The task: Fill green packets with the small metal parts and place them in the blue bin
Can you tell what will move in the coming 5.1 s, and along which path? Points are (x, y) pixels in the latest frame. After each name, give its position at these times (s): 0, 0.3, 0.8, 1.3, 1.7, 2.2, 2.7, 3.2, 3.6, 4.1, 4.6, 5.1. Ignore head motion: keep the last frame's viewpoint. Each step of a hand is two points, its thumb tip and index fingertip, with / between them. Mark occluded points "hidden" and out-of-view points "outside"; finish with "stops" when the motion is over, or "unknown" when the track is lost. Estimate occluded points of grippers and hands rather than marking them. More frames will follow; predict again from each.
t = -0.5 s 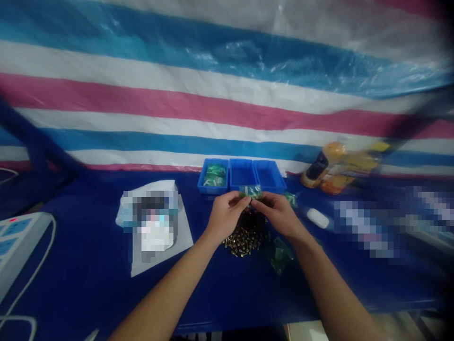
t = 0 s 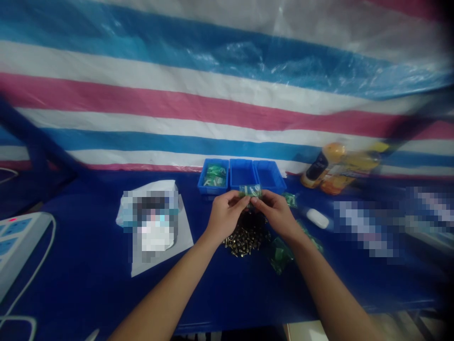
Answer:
small green packet: (250, 191) (250, 191) (251, 188) (215, 174) stops
small green packet: (290, 200) (290, 200) (290, 200) (290, 200) (290, 200) (286, 201) (282, 202) (279, 203) (280, 199) (252, 198) (251, 193) (254, 194)
left hand: (250, 197)/(250, 200) (251, 198)/(250, 201) (248, 196)/(244, 188) (212, 173)/(202, 164) (231, 189)/(224, 180) (247, 202)/(248, 195) (249, 205)/(251, 200) (248, 204)/(250, 199) (249, 205)/(251, 200) (258, 208)/(255, 189) (253, 200)/(248, 196) (255, 203)/(253, 202)
right hand: (253, 199)/(251, 202) (255, 197)/(254, 204) (258, 192)/(256, 196) (260, 193)/(255, 193) (264, 204)/(260, 202) (276, 210)/(273, 203) (280, 205)/(275, 199) (278, 207)/(276, 199) (279, 200)/(273, 195) (265, 197)/(262, 192) (255, 199)/(253, 205) (260, 197)/(258, 208)

